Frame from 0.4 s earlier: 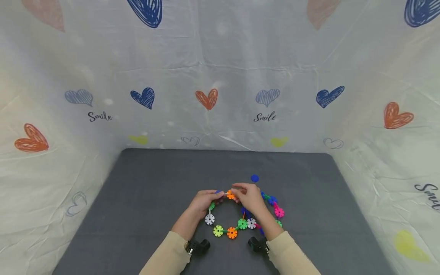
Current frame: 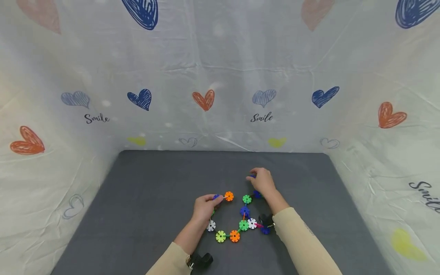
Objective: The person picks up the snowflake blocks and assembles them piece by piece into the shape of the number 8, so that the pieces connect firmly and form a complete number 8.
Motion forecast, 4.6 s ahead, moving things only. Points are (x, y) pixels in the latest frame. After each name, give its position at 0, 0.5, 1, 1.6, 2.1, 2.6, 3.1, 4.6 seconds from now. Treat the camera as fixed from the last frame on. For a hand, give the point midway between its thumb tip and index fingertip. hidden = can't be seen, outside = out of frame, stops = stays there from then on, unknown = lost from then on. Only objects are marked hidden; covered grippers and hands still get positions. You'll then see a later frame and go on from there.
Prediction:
blue snowflake block: (252, 176) (250, 178) (237, 191) (234, 199) (235, 198) (231, 197) (231, 202) (228, 196)
multicolored snowflake block chain: (243, 225) (243, 226) (243, 226) (243, 226) (245, 227) (243, 225) (242, 212) (240, 205)
left hand: (220, 198) (221, 195) (227, 200) (228, 199) (230, 199) (225, 197) (226, 200) unknown
right hand: (246, 175) (249, 180) (236, 193) (233, 202) (232, 201) (241, 212) (237, 202) (232, 198)

